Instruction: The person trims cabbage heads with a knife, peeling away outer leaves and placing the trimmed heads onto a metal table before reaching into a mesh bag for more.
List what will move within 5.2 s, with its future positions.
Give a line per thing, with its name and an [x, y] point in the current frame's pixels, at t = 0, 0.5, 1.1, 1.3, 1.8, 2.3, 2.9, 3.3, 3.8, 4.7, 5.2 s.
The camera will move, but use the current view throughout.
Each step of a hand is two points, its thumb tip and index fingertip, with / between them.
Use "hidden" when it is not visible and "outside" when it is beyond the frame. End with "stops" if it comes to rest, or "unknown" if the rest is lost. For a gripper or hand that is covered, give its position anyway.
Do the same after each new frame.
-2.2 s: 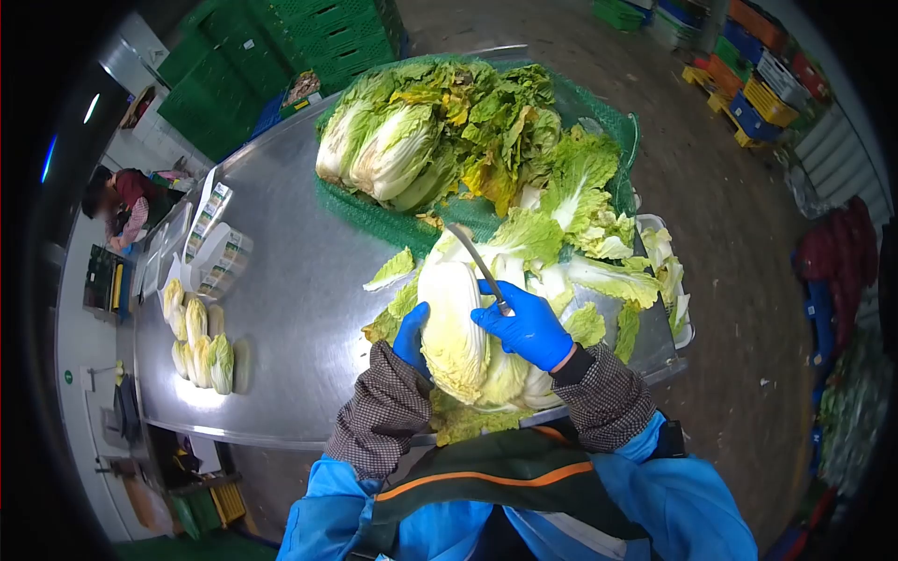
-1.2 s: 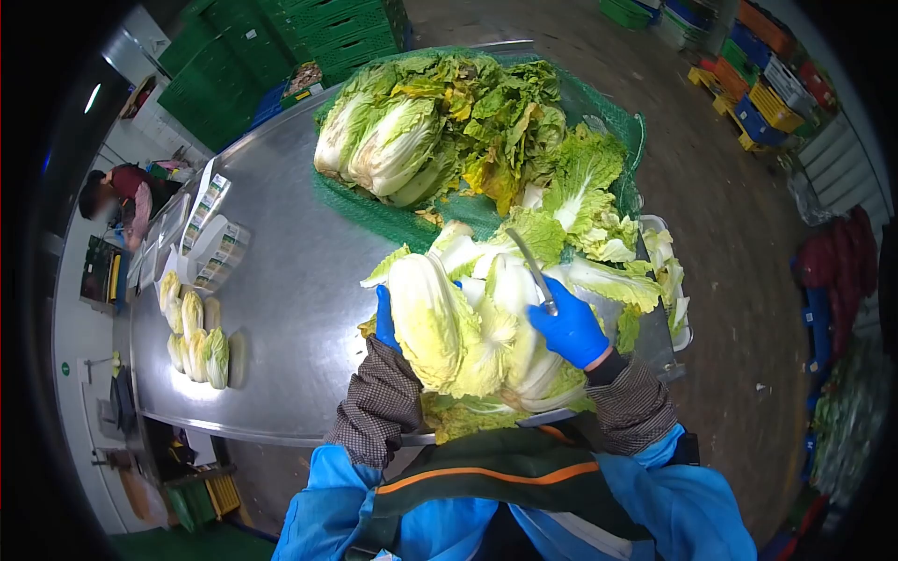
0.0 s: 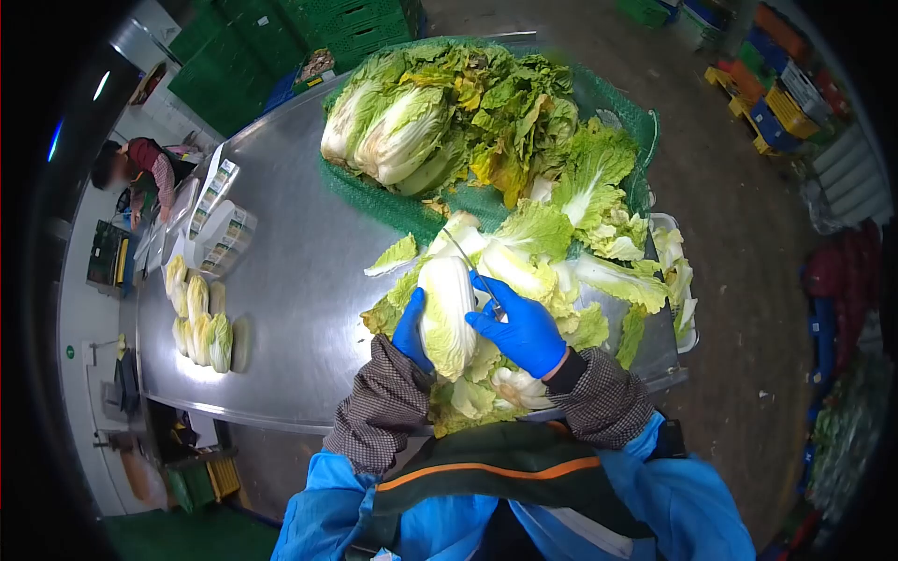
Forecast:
curved knife: [473, 271] [472, 253] [286, 292] [290, 303] [327, 372] [405, 295] [538, 177] [602, 125] [601, 106] [549, 258] [538, 265]
small pale napa cabbage: [446, 316] [411, 322] [302, 321] [244, 324] [180, 321] stops
large napa cabbage: hidden hidden hidden hidden hidden hidden [554, 122] [517, 129] [508, 130] [464, 283] [448, 296]
heap of loose cabbage leaves: [522, 297] [522, 297] [522, 297] [522, 297] [522, 297] [564, 302] [696, 247] [667, 273] stops
left hand: [413, 289]/[451, 283] [357, 301]/[419, 286] [269, 327]/[295, 312] [215, 324]/[232, 321] [236, 287]/[246, 292] [514, 316]/[498, 261] [656, 227]/[658, 203] [490, 109]/[497, 125] [523, 117]/[517, 123] [436, 334]/[441, 270] [414, 275]/[403, 242]
right hand: [468, 324]/[480, 278] [465, 297]/[461, 279] [289, 326]/[292, 298] [294, 332]/[294, 311] [332, 405]/[337, 361] [481, 381]/[481, 364] [657, 262]/[661, 258] [596, 146]/[590, 145] [595, 108]/[590, 120] [542, 284]/[544, 275] [543, 298]/[543, 287]

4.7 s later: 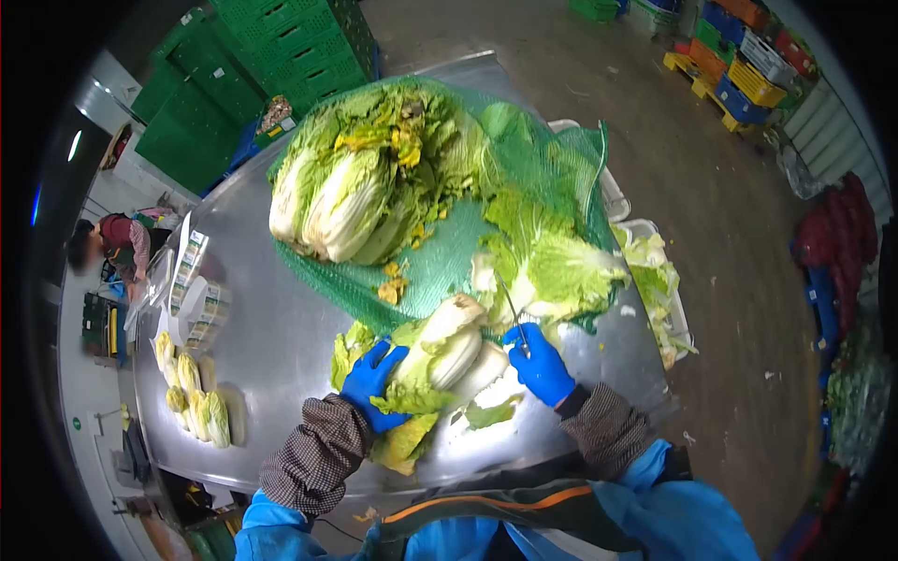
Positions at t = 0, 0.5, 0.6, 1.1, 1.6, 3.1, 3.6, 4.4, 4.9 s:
curved knife: [515, 320] [505, 327] [499, 337] [495, 335] [489, 353] [511, 374] [531, 365] [485, 353] [431, 361]
large napa cabbage: [428, 362] [420, 366] [427, 367] [441, 377] [443, 371] [453, 390] [451, 374] [388, 400] [418, 416]
large green outer cabbage leaf: hidden hidden hidden [362, 327] [323, 365] stops
left hand: [409, 415]/[403, 352] [382, 351]/[367, 315] [399, 343]/[366, 291] [410, 335]/[366, 264] [440, 404]/[410, 335] [443, 397]/[423, 358] [462, 386]/[428, 317] [340, 379]/[391, 358] [402, 396]/[405, 366]
right hand: [510, 349]/[511, 339] [513, 362]/[513, 347] [504, 362]/[505, 347] [499, 358]/[501, 352] [502, 375]/[502, 367] [490, 389]/[513, 375] [517, 409]/[528, 394] [470, 406]/[484, 366] [441, 412]/[452, 371]

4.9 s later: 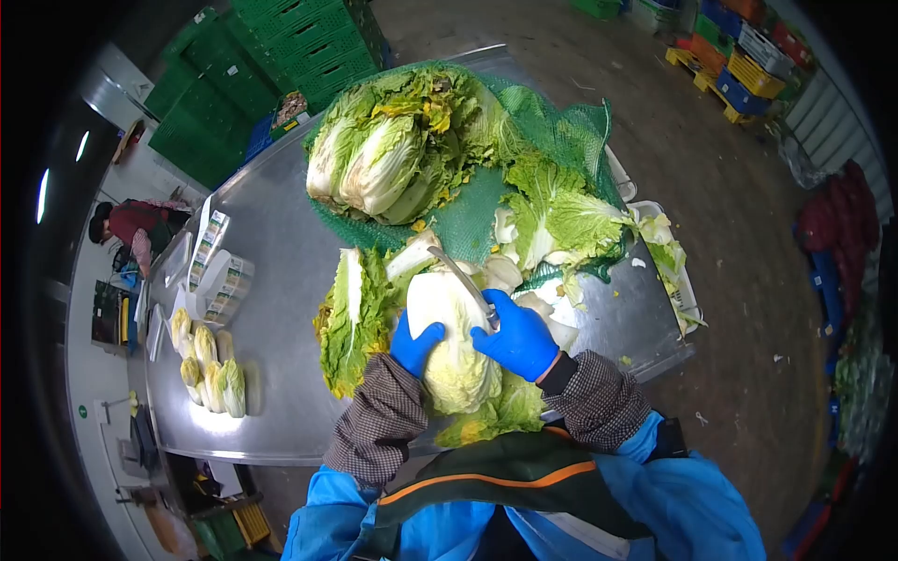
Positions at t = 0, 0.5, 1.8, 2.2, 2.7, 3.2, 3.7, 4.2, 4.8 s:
curved knife: [466, 283] [485, 285] [456, 326] [422, 301] [454, 284] [533, 229] [449, 273] [442, 275] [454, 271]
large napa cabbage: [452, 339] [436, 352] [420, 372] [422, 364] [457, 354] [372, 329] [434, 353] [427, 350] [431, 357]
left hand: [436, 323]/[437, 300] [386, 310]/[434, 292] [418, 378]/[407, 335] [395, 352]/[414, 323] [453, 336]/[450, 304] [333, 304]/[363, 277] [426, 350]/[412, 308] [376, 321]/[421, 304] [421, 367]/[404, 301]
right hand: [475, 332]/[485, 295] [479, 332]/[490, 294] [476, 339]/[481, 335] [438, 354]/[444, 315] [468, 332]/[465, 311] [512, 295]/[520, 261] [452, 335]/[458, 282] [439, 325]/[451, 281] [453, 335]/[452, 290]

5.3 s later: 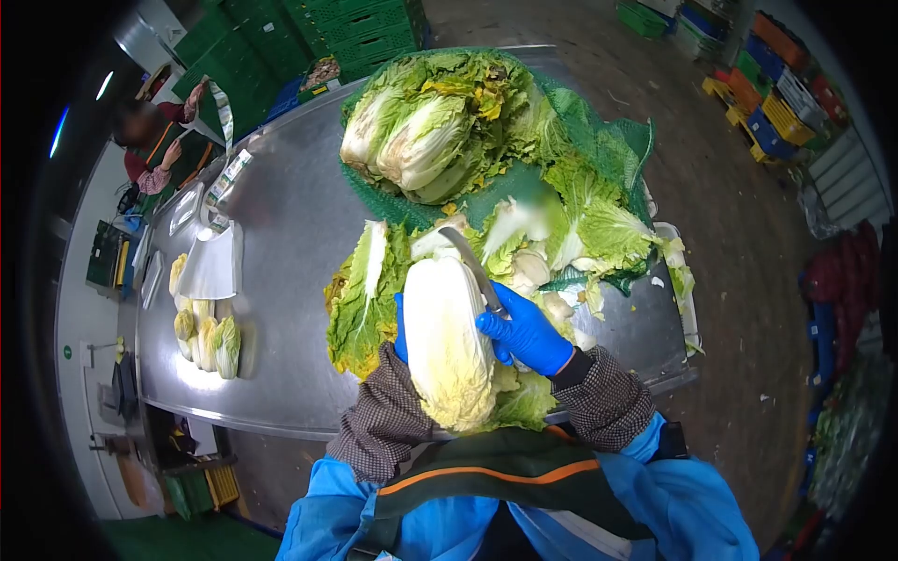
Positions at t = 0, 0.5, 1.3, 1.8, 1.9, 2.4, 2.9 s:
curved knife: [477, 272] [473, 280] [526, 312] [449, 276] [450, 272] [464, 274] [443, 297]
large napa cabbage: [449, 341] [454, 348] [449, 347] [447, 338] [448, 340] [427, 338] [428, 346]
left hand: [396, 288]/[457, 276] [406, 308]/[453, 301] [415, 298]/[463, 288] [421, 307]/[435, 290] [426, 312]/[431, 294] [399, 288]/[440, 277] [409, 327]/[424, 303]
right hand: [473, 325]/[474, 293] [474, 331]/[479, 284] [515, 310]/[502, 297] [449, 336]/[466, 280] [452, 332]/[466, 284] [464, 323]/[471, 283] [448, 346]/[454, 299]

